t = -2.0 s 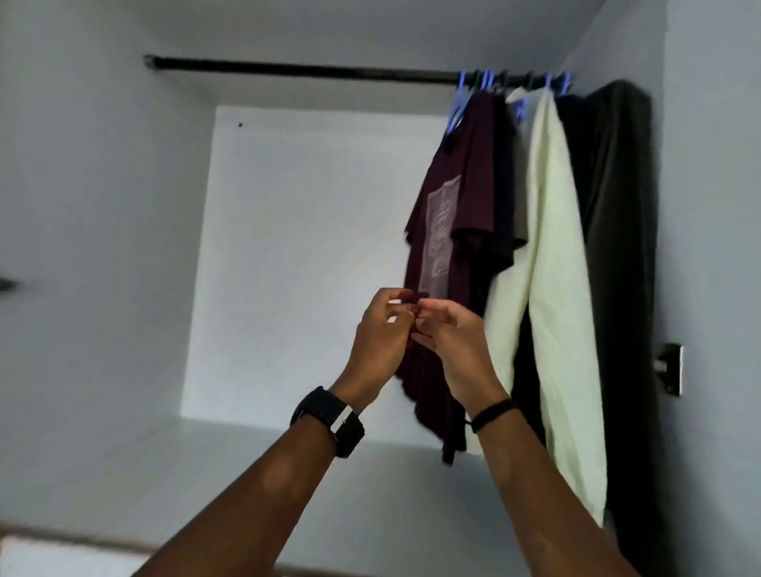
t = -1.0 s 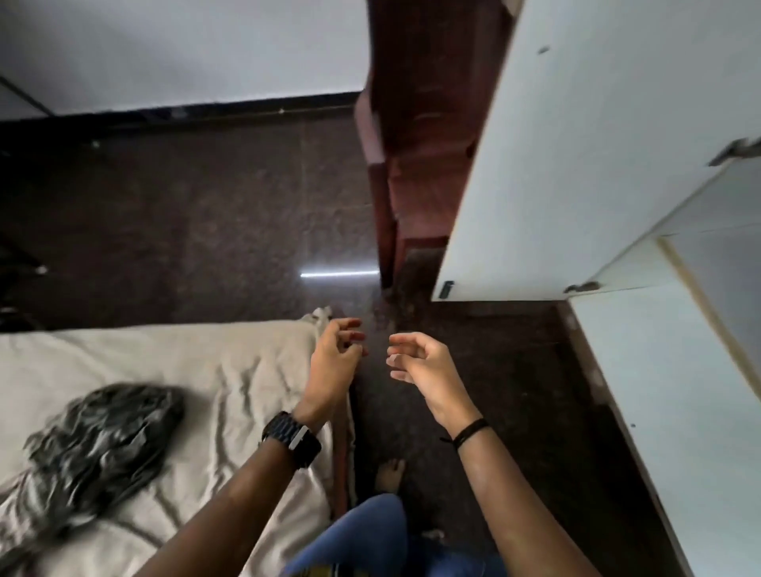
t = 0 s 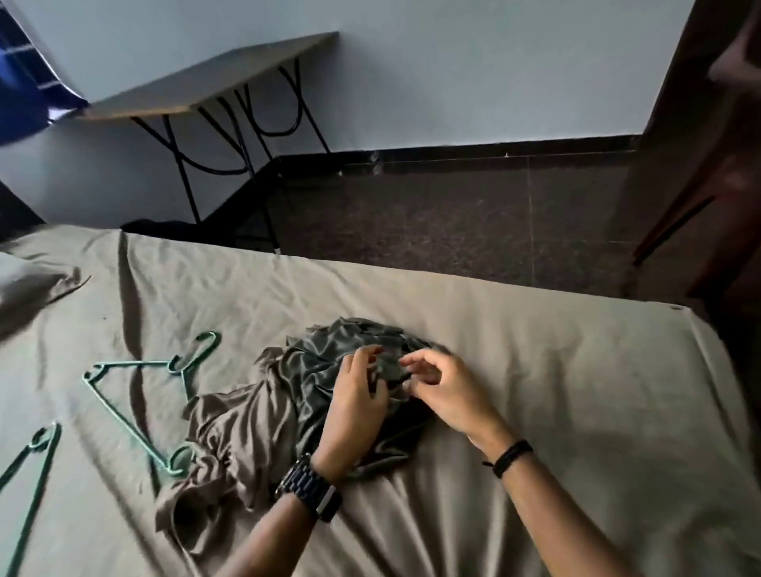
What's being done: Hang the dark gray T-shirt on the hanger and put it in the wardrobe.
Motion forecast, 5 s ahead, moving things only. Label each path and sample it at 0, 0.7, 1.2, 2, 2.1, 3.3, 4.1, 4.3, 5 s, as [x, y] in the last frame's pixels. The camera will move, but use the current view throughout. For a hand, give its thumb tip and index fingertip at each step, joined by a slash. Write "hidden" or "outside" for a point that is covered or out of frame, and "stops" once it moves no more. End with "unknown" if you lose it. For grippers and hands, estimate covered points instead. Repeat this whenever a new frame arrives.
dark gray T-shirt with white lettering: [357, 381] [395, 359] [481, 375] [573, 427] [571, 427] [575, 398] [659, 381] [654, 401] [734, 174]
left hand: [380, 385]/[381, 349] [411, 427]/[379, 365] [437, 410]/[434, 386] [498, 328]/[503, 313] [495, 341]/[502, 340] [565, 336]/[593, 300] [629, 258]/[657, 198] [669, 286]/[671, 279] outside
right hand: [403, 385]/[396, 365] [428, 321]/[408, 329] [597, 311]/[601, 287] [677, 413]/[689, 440] [680, 410]/[681, 429] [621, 445]/[623, 453] outside outside outside

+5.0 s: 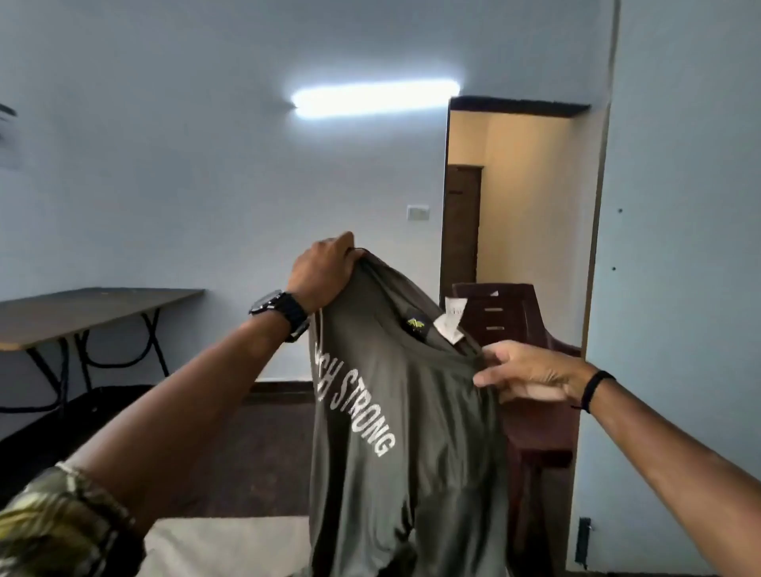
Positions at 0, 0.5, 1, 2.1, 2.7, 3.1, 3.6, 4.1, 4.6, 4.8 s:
dark gray T-shirt with white lettering: [398, 446] [402, 268] [342, 185] outside outside outside outside outside outside outside
green plastic hanger: outside outside outside outside outside outside outside [277, 563] [414, 531] [418, 527]
left hand: [359, 247]/[348, 254] [306, 61]/[292, 93] outside [311, 548]/[310, 529] outside outside outside outside [328, 551]/[331, 540] [324, 538]/[322, 524]
right hand: [470, 388]/[453, 371] [507, 117]/[500, 140] outside/[508, 22] [419, 550]/[415, 523] outside outside outside [326, 538]/[311, 563] [449, 525]/[440, 535] [447, 521]/[439, 529]

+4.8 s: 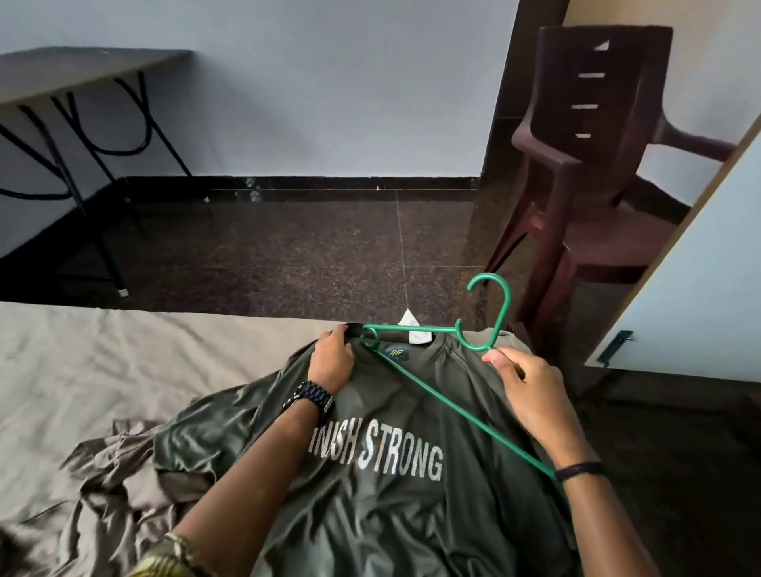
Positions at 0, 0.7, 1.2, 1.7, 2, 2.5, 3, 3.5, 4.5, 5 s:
dark gray T-shirt with white lettering: [386, 476] [376, 471] [374, 470] [365, 463] [366, 463] [362, 458] [363, 445] [362, 445] [379, 440] [382, 438]
green plastic hanger: [458, 366] [447, 355] [428, 359] [373, 323] [363, 312] [352, 300] [343, 297] [348, 298] [406, 274] [404, 269]
left hand: [346, 345]/[345, 331] [329, 341]/[335, 338] [347, 336]/[354, 335] [334, 323]/[342, 316] [321, 318]/[332, 313] [309, 310]/[320, 301] [290, 312]/[306, 303] [285, 309]/[308, 297] [363, 267]/[373, 255] [354, 265]/[365, 251]
right hand: [493, 353]/[481, 358] [482, 330]/[468, 338] [459, 331]/[447, 341] [392, 314]/[391, 310] [401, 371]/[391, 377] [405, 359]/[408, 371] [456, 347]/[448, 344] [470, 344]/[461, 334] [448, 331]/[431, 314] [443, 346]/[430, 323]

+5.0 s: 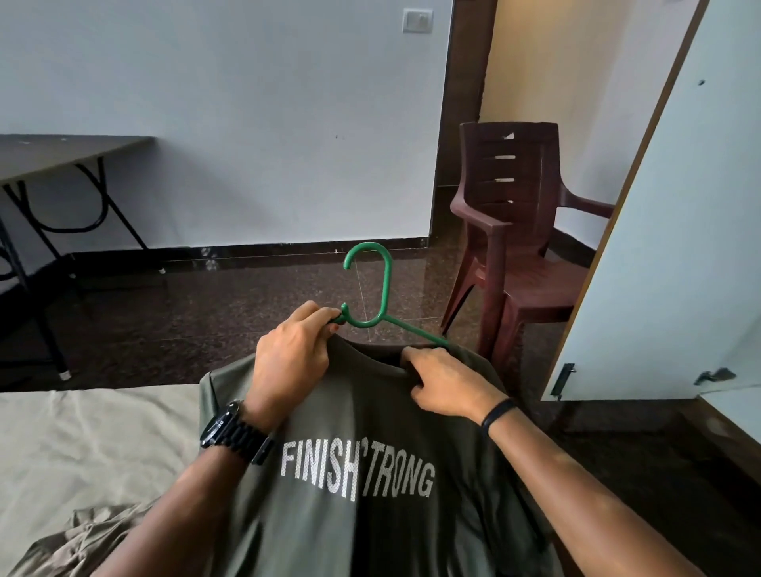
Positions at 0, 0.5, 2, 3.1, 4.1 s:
dark gray T-shirt with white lettering: [366, 482] [369, 480] [436, 372] outside hidden
green plastic hanger: [373, 322] [390, 321] [452, 152] outside hidden
left hand: [331, 322]/[339, 310] [345, 320]/[355, 308] [376, 164]/[383, 179] outside unknown
right hand: [413, 387]/[399, 368] [431, 397]/[421, 384] [536, 166]/[522, 174] unknown

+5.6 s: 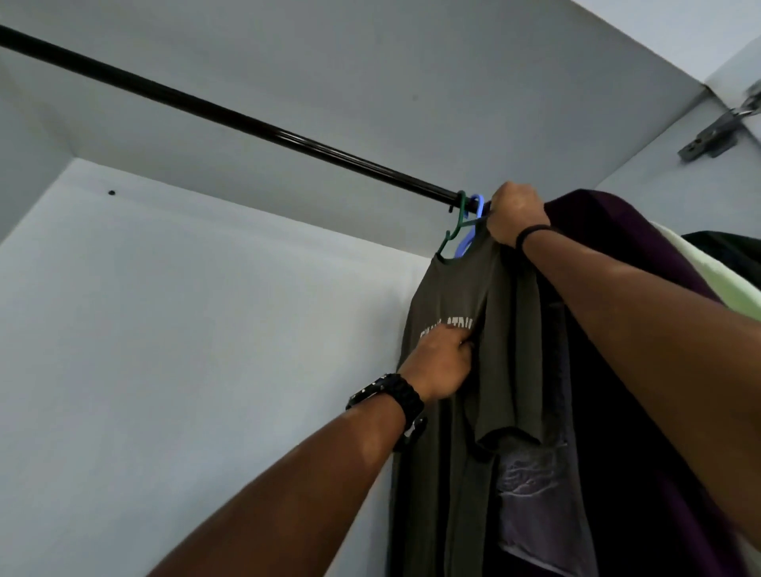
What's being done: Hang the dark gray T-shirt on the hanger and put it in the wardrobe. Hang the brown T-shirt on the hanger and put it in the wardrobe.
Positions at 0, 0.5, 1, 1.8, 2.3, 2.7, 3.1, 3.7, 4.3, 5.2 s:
dark gray T-shirt with white lettering: [464, 381] [553, 464] hidden hidden hidden hidden hidden hidden hidden hidden
green plastic hanger: [459, 226] [522, 211] hidden hidden hidden hidden hidden hidden hidden hidden
left hand: [460, 341]/[458, 357] [571, 375]/[574, 381] unknown
right hand: [500, 209]/[500, 208] [585, 356]/[594, 320] unknown

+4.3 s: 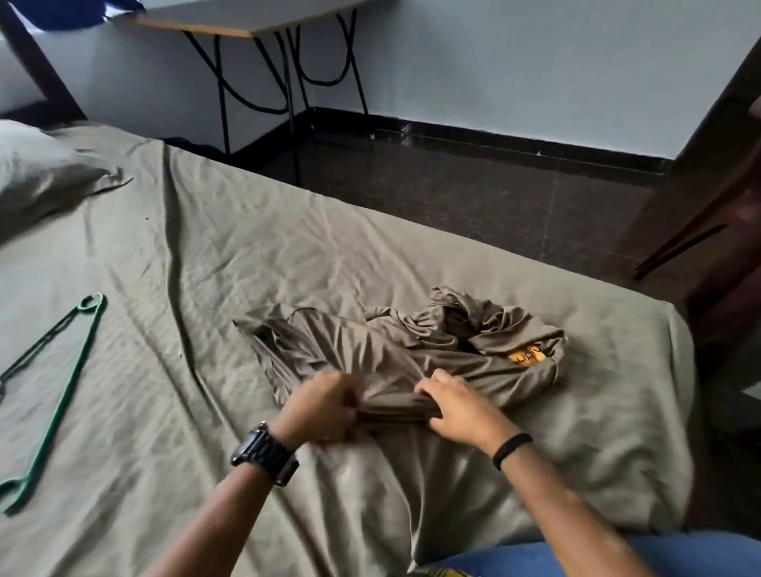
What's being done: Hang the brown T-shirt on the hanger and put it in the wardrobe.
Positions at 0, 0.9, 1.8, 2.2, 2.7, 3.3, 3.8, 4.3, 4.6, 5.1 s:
brown T-shirt with orange print: [398, 357] [435, 388] [467, 397] [502, 373] [619, 133] outside hidden outside outside hidden
left hand: [350, 410]/[355, 402] [548, 284]/[545, 293] [466, 306]/[462, 300] [467, 306]/[466, 299] outside unknown
right hand: [427, 417]/[412, 388] [562, 354]/[580, 337] [565, 331]/[569, 327] [620, 281]/[636, 271] outside unknown

